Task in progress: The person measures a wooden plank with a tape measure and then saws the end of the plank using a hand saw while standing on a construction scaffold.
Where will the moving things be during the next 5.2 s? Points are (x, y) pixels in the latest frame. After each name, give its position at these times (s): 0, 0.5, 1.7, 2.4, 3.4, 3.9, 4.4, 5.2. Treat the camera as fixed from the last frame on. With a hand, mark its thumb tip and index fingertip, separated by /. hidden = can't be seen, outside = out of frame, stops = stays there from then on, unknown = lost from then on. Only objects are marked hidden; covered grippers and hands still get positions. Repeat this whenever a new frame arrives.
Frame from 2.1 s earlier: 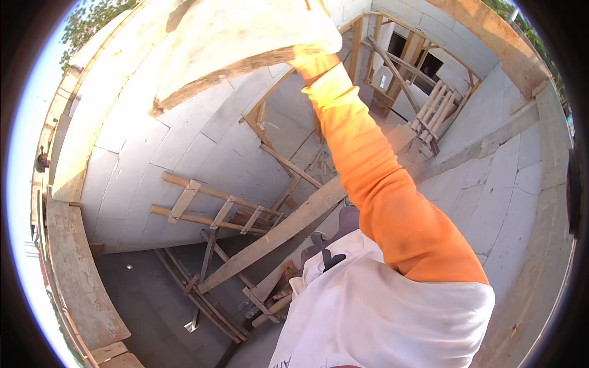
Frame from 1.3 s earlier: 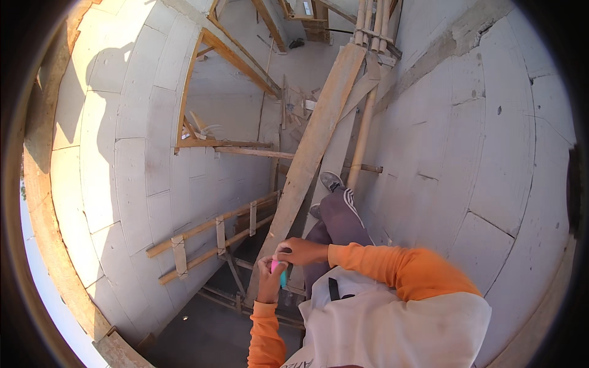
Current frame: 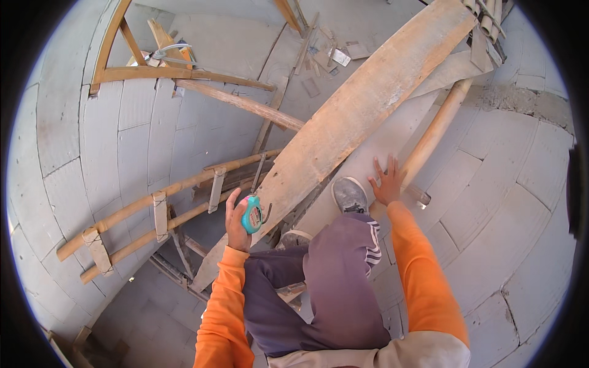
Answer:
teal and pink tape measure: (252, 214) (260, 172) (239, 235) (238, 242) (242, 220) (239, 229) (296, 139) (326, 111)
long wooden plank: (339, 127) (339, 127) (339, 127) (339, 127) (356, 109) (366, 100) (371, 72) (377, 83)
left hand: (245, 198)/(242, 185) (260, 165)/(253, 144) (249, 225)/(249, 222) (245, 231)/(248, 236) (248, 208)/(252, 211) (239, 215)/(245, 217) (300, 118)/(304, 123) (329, 91)/(330, 96)
right hand: (377, 172)/(387, 155) (370, 174)/(378, 157) (357, 122)/(362, 112) (410, 83)/(411, 80) (358, 143)/(350, 149) (369, 146)/(358, 147) (443, 53)/(431, 47) (400, 97)/(409, 92)

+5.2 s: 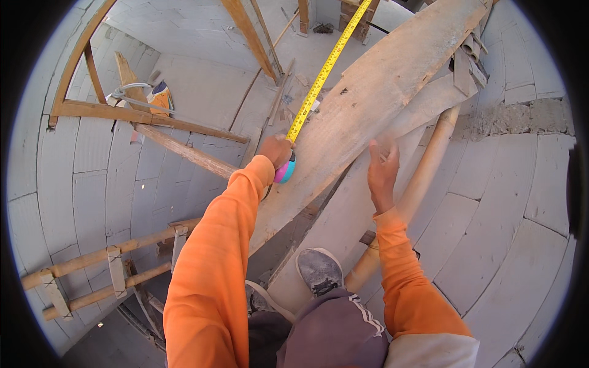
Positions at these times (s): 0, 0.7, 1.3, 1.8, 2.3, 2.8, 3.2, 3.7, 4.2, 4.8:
teal and pink tape measure: (285, 168) (266, 172) (193, 257) (207, 263) (246, 266) (204, 277) (195, 279) (236, 229) (225, 249) (213, 264)
long wooden plank: (345, 124) (319, 149) (322, 146) (331, 133) stops
left hand: (289, 143)/(291, 148) (272, 150)/(276, 155) (203, 231)/(209, 238) (217, 238)/(222, 245) (260, 243)/(262, 249) (214, 263)/(219, 266) (205, 266)/(210, 269) (253, 209)/(257, 213) (240, 234)/(244, 238) (223, 250)/(226, 254)
right hand: (376, 141)/(387, 133) (343, 158)/(364, 143) (343, 152)/(368, 142) (383, 140)/(394, 142) (304, 190)/(293, 197) (375, 87)/(367, 97) (422, 53)/(414, 56) (397, 49)/(395, 50) (416, 49)/(415, 48) (420, 46)/(420, 45)

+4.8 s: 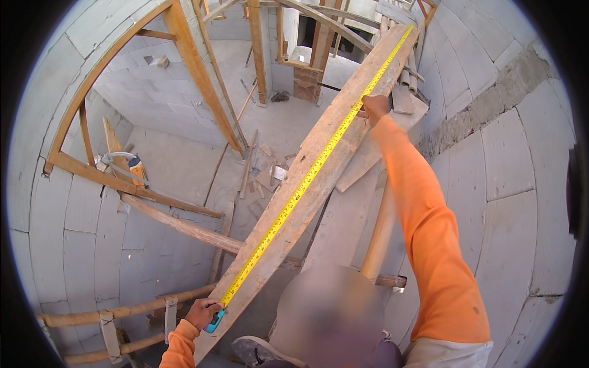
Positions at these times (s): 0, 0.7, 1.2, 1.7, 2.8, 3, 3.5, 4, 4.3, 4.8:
teal and pink tape measure: (214, 320) (222, 307) (226, 298) (233, 299) (216, 332) (218, 332) (220, 337) (226, 333) stops
left hand: (223, 306)/(226, 311) (230, 293)/(234, 297) (234, 283)/(238, 286) (240, 283)/(245, 284) (221, 324)/(225, 322) (223, 324)/(227, 319) (223, 326)/(225, 323) (227, 325)/(227, 327) (224, 322)/(225, 322) (227, 320)/(226, 319)
right hand: (365, 99)/(365, 98) (362, 104)/(363, 104) (341, 139)/(342, 139) (322, 172)/(322, 172) (324, 172)/(324, 173) (325, 170)/(326, 171) (328, 169)/(327, 170) (327, 188)/(325, 187) (322, 184)/(320, 187) (318, 184)/(319, 189)

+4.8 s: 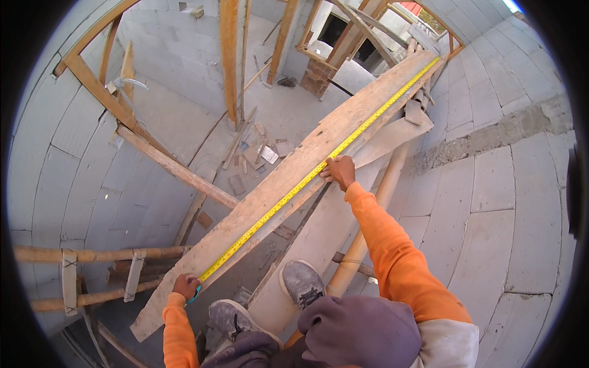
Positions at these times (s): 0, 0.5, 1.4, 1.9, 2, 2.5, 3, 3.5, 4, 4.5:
teal and pink tape measure: (193, 293) (195, 290) (197, 281) (202, 278) (203, 277) (204, 277) (209, 277) (200, 284) stops
long wooden plank: (290, 189) (290, 189) (267, 207) (257, 219) (257, 217) (258, 219) (257, 217) (247, 214) (245, 205) (246, 204)
left hand: (200, 279)/(198, 279) (201, 279)/(200, 280) (201, 277)/(198, 276) (205, 275)/(200, 273) (205, 275)/(200, 273) (206, 275)/(206, 273) (209, 271)/(204, 269) (210, 274)/(207, 266) stops
right hand: (329, 159)/(328, 163) (330, 169)/(329, 174) (294, 204)/(296, 200) (297, 203)/(295, 197) (297, 203)/(296, 197) (296, 203)/(296, 199) (297, 199)/(296, 196) (298, 198)/(300, 192) stops

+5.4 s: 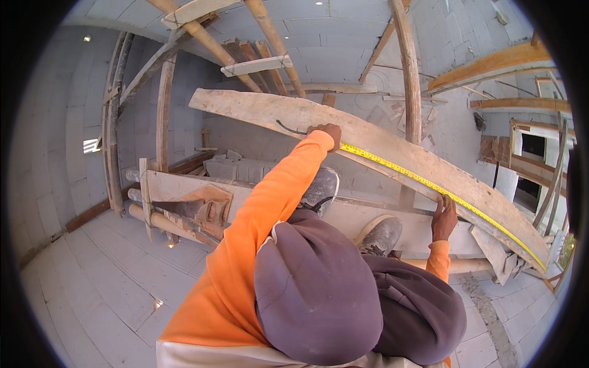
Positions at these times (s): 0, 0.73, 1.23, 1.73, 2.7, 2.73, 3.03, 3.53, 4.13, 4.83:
teal and pink tape measure: (333, 144) (330, 144) (325, 140) (319, 132) (318, 125) (322, 129) (340, 132) (328, 123) (343, 125) (335, 127)
long wooden plank: (396, 162) (395, 168) (427, 180) (404, 161) stops
hand saw with wooden handle: (193, 209) (193, 209) (193, 209) (193, 209) (193, 209) (193, 209) (193, 209) (193, 209) (185, 210) (200, 191)
left hand: (341, 145)/(339, 139) (339, 147)/(334, 147) (337, 144)/(331, 141) (333, 134)/(330, 133) (345, 132)/(340, 129) (343, 131)/(339, 127) (343, 132)/(342, 126) (349, 126)/(351, 122) (363, 130)/(364, 122) (356, 135)/(357, 125)
right hand: (445, 202)/(449, 199) (444, 204)/(447, 202) (453, 213)/(459, 215) (462, 218)/(467, 226) (478, 206)/(480, 209) (478, 206)/(482, 209) (451, 208)/(457, 191) (337, 209)/(330, 194) (227, 218)/(213, 216) (250, 229)/(238, 221)

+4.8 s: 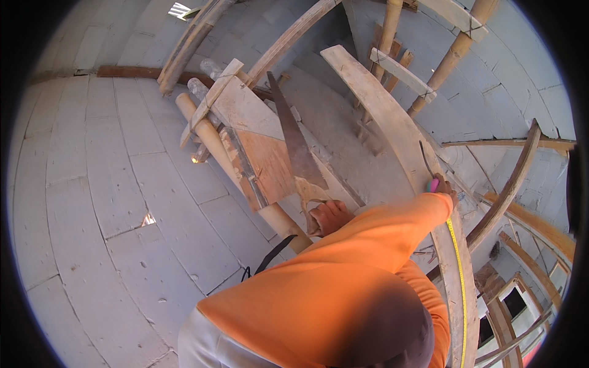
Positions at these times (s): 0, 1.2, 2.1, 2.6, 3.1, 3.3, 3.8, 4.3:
teal and pink tape measure: (433, 186) (434, 192) (429, 175) (427, 176) (431, 176) (432, 176) (433, 163) (428, 177)
long wooden plank: (451, 237) (451, 237) (451, 237) (451, 237) (451, 237) (451, 237) (451, 237) (456, 287)
hand saw with wooden handle: (300, 155) (491, 358) (411, 361) (415, 353) (423, 349) (422, 348) (427, 354) (427, 354)
left hand: (444, 208)/(448, 199) (443, 192)/(441, 185) (437, 190)/(435, 182) (436, 188)/(433, 183) (439, 188)/(436, 182) (440, 192)/(437, 185) (436, 188)/(434, 182) (437, 191)/(443, 177)

